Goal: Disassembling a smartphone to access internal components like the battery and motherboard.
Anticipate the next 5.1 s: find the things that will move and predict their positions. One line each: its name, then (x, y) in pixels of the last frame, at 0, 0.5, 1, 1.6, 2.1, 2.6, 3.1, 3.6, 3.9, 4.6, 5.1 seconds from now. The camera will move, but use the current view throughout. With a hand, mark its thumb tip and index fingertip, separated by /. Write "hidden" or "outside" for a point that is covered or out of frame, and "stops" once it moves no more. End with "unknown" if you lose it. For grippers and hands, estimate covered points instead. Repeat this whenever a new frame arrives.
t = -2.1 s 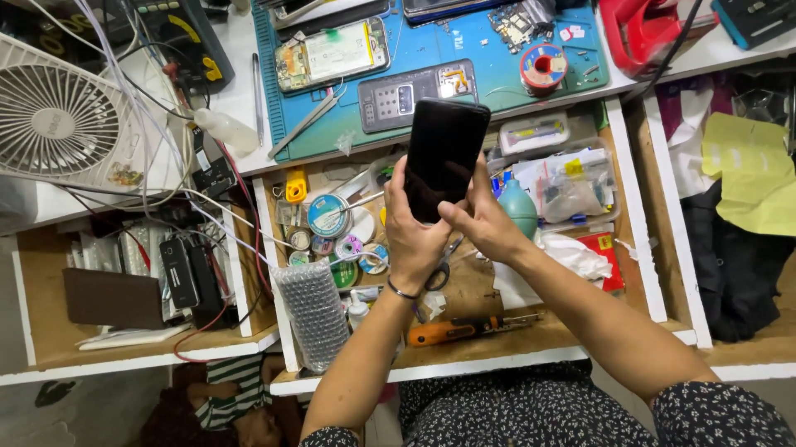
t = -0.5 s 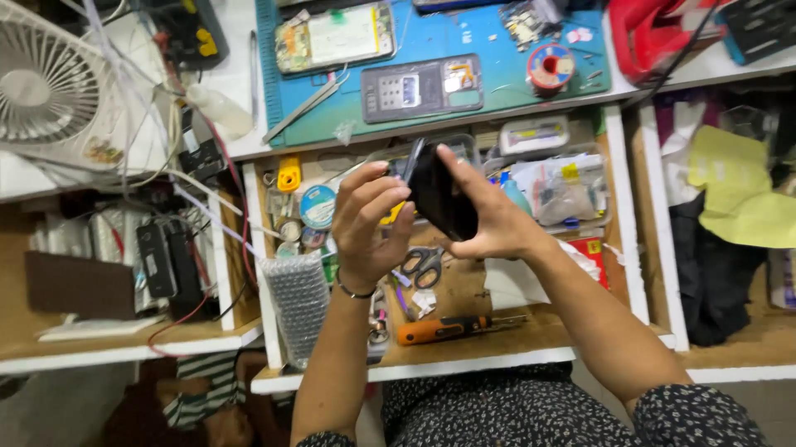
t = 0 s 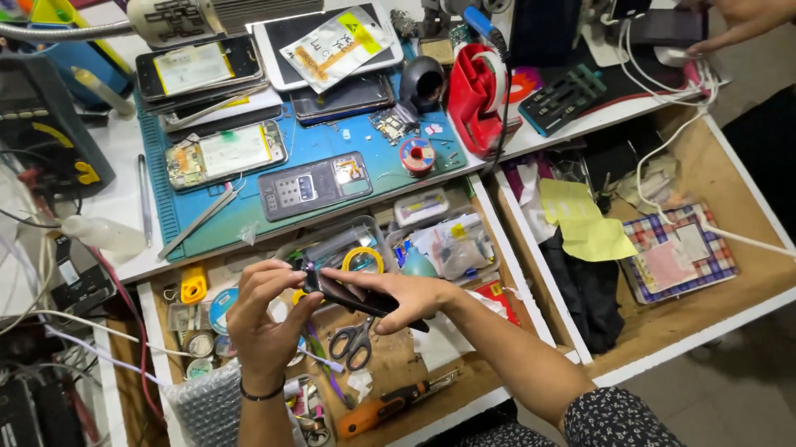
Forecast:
black smartphone: (361, 298) (361, 299) (357, 295) (344, 271) (347, 271) (349, 253) (351, 246) (392, 223) (402, 216) (363, 248) (374, 246)
left hand: (318, 296)/(300, 278) (319, 293)/(303, 270) (325, 293)/(302, 262) (310, 290)/(298, 274) (309, 288)/(295, 264) (315, 281)/(277, 254) (310, 282)/(258, 252) (414, 305)/(349, 239) (398, 291)/(375, 263) (306, 284)/(292, 265) (367, 300)/(292, 233)
right hand: (373, 328)/(323, 270) (372, 329)/(324, 271) (380, 339)/(322, 259) (364, 320)/(339, 233) (366, 304)/(355, 234) (356, 273)/(356, 228) (355, 270)/(367, 217) (392, 242)/(377, 199) (418, 220)/(376, 226) (362, 300)/(374, 205) (361, 296)/(379, 202)

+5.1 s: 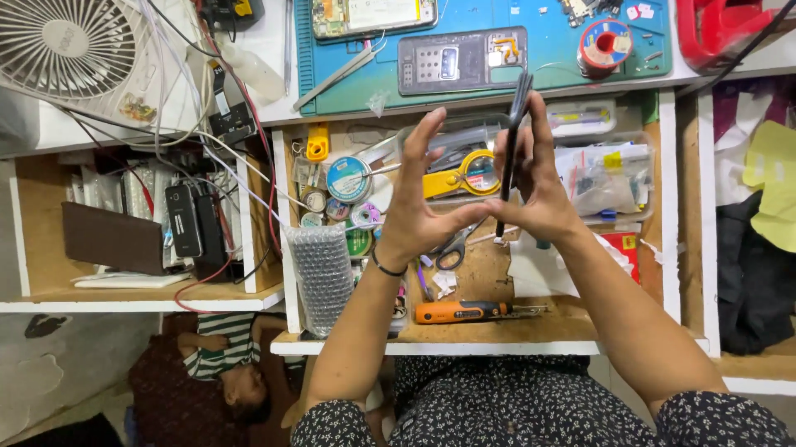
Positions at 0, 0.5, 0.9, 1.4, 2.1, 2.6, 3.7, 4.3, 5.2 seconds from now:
black smartphone: (511, 151) (511, 148) (530, 165) (509, 177) (501, 178) (505, 179) (511, 180) (519, 166) (534, 162)
left hand: (492, 209)/(433, 111) (523, 235)/(492, 130) (503, 229)/(496, 137) (486, 242)/(500, 146) (479, 245)/(502, 163) (484, 241)/(502, 152) (481, 240)/(497, 149) (490, 227)/(489, 136) (533, 241)/(496, 141)
right hand: (478, 204)/(537, 98) (482, 204)/(526, 99) (604, 129)/(568, 85) (570, 149)/(542, 123) (561, 140)/(533, 115) (561, 148)/(535, 125) (568, 162)/(549, 116) (578, 146)/(550, 96) (594, 149)/(558, 90)

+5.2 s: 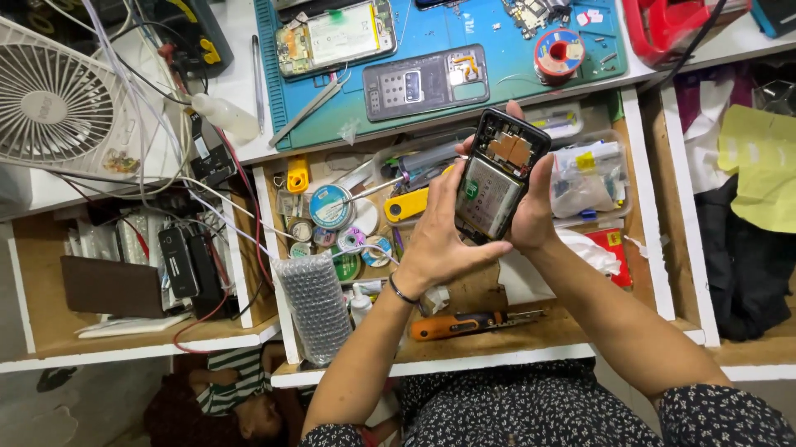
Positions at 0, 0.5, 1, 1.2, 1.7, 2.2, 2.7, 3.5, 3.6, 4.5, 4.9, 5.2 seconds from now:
black smartphone: (500, 175) (492, 177) (507, 179) (513, 176) (491, 151) (527, 143) (553, 131) (565, 129) (557, 128) (531, 140) stops
black pry tool with metal blade: hidden hidden hidden hidden hidden hidden hidden (409, 172) (402, 175) (435, 212) stops
left hand: (509, 253)/(462, 158) (505, 239)/(456, 170) (473, 208)/(462, 187) (472, 206)/(465, 206) (479, 229)/(461, 161) (472, 211)/(432, 151) (424, 181)/(434, 167) (406, 179)/(407, 175) (403, 179)/(402, 176) (444, 206)/(454, 193) stops
right hand: (553, 159)/(514, 104) (545, 160)/(503, 112) (566, 150)/(510, 101) (568, 146)/(510, 101) (564, 162)/(491, 116) (515, 145)/(511, 119) (565, 127)/(539, 99) (573, 148)/(544, 125) (567, 145)/(543, 128) (542, 158)/(517, 150) (536, 163)/(514, 156) (530, 166)/(512, 163)

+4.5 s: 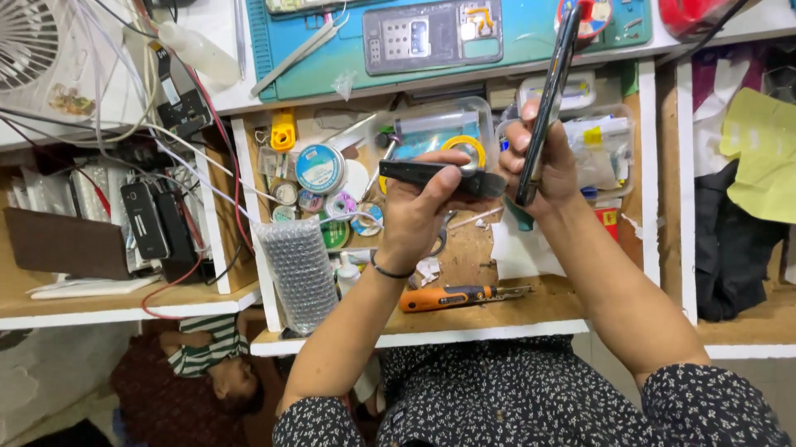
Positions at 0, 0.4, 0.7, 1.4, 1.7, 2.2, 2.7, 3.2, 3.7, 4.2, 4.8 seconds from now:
black smartphone: (549, 106) (544, 109) (547, 109) (520, 118) (519, 121) (529, 114) (538, 100) (537, 91) (446, 213) (477, 202) (484, 212)
black pry tool with metal blade: (442, 178) (441, 176) (438, 174) (433, 166) (431, 172) (433, 187) (406, 156) (431, 156) (378, 159) (321, 150) (394, 182)
left hand: (452, 171)/(463, 158) (453, 167)/(461, 153) (451, 167)/(459, 157) (449, 160)/(456, 152) (451, 163)/(455, 157) (467, 177)/(463, 166) (400, 145)/(416, 141) (459, 154)/(444, 169) (430, 165)/(416, 155) (299, 139)/(339, 120) (429, 192)/(424, 167)
right hand: (559, 126)/(531, 116) (549, 131)/(525, 123) (543, 134)/(523, 130) (503, 124)/(496, 125) (500, 126)/(494, 124) (509, 120)/(511, 113) (535, 115)/(503, 90) (566, 124)/(503, 67) (499, 156)/(417, 198) (514, 160)/(438, 183) (515, 209)/(447, 218)

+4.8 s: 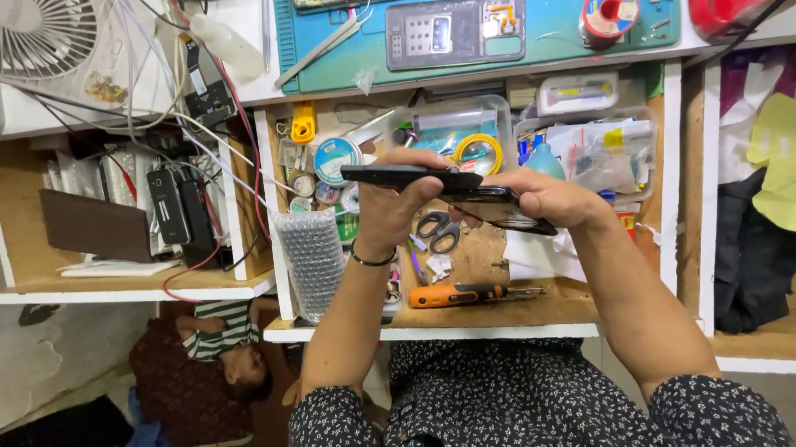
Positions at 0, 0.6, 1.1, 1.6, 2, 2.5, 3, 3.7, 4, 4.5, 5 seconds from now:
black smartphone: (498, 211) (489, 222) (495, 229) (495, 235) (493, 212) (569, 129) (601, 117) (559, 130) (551, 124) (560, 117) (612, 95)
black pry tool with metal blade: (410, 178) (409, 175) (414, 178) (409, 181) (373, 158) (394, 145) (438, 137) (442, 146) (442, 146) (441, 151) (441, 155)
thin black phone frame: hidden hidden hidden hidden hidden hidden hidden hidden hidden (566, 120) (613, 93)
left hand: (444, 188)/(440, 164) (444, 176)/(447, 161) (445, 179)/(450, 164) (454, 193)/(453, 174) (380, 143)/(401, 134) (412, 137)/(426, 157) (445, 141)/(439, 142) (526, 198)/(487, 119) (519, 192)/(463, 111) (506, 204)/(434, 97) (434, 174)/(430, 147)
right hand: (529, 208)/(461, 216) (507, 204)/(459, 237) (499, 212)/(464, 246) (488, 211)/(453, 244) (532, 165)/(460, 199) (651, 89)/(549, 63) (691, 101)/(587, 62) (614, 131)/(556, 71) (635, 121)/(550, 67) (562, 140)/(542, 76) (673, 101)/(590, 65)

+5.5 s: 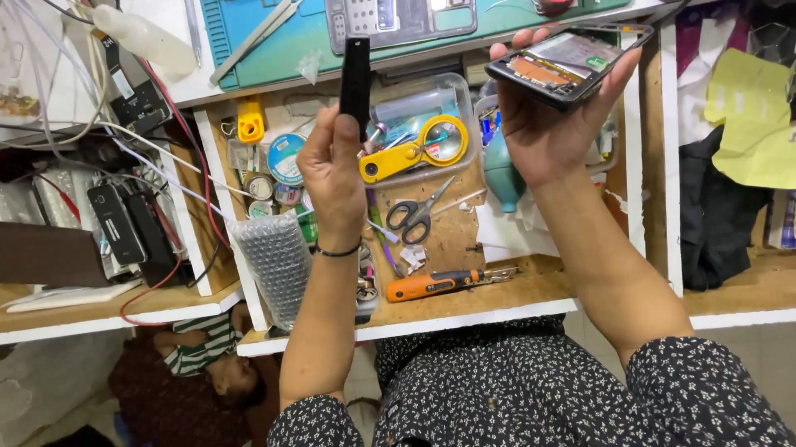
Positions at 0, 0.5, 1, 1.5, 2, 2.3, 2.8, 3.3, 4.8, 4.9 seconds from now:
black smartphone: (568, 62) (534, 90) (521, 97) (521, 110) (567, 76) (554, 78) (503, 102) (515, 101) (518, 89) (522, 88)
black pry tool with metal blade: (354, 89) (423, 215) (433, 206) (428, 215) (401, 145) (398, 141) (393, 132) (393, 132) hidden hidden
thin black phone frame: (568, 60) (534, 88) (520, 96) (519, 101) (571, 75) (554, 78) (491, 93) (518, 106) (507, 90) (481, 74)
left hand: (345, 125)/(366, 113) (458, 197)/(450, 177) (451, 181)/(461, 177) (441, 173)/(456, 181) (406, 138)/(398, 131) (435, 144)/(401, 87) (449, 181)/(447, 115) (476, 210)/(441, 115) (456, 182)/(409, 100) (435, 179)/(402, 95)
right hand: (634, 63)/(541, 36) (601, 83)/(501, 71) (587, 89)/(488, 78) (585, 105)/(494, 77) (639, 79)/(521, 18) (611, 81)/(502, 27) (514, 129)/(476, 50) (520, 113)/(488, 41) (507, 91)/(496, 47) (512, 88)/(503, 36)

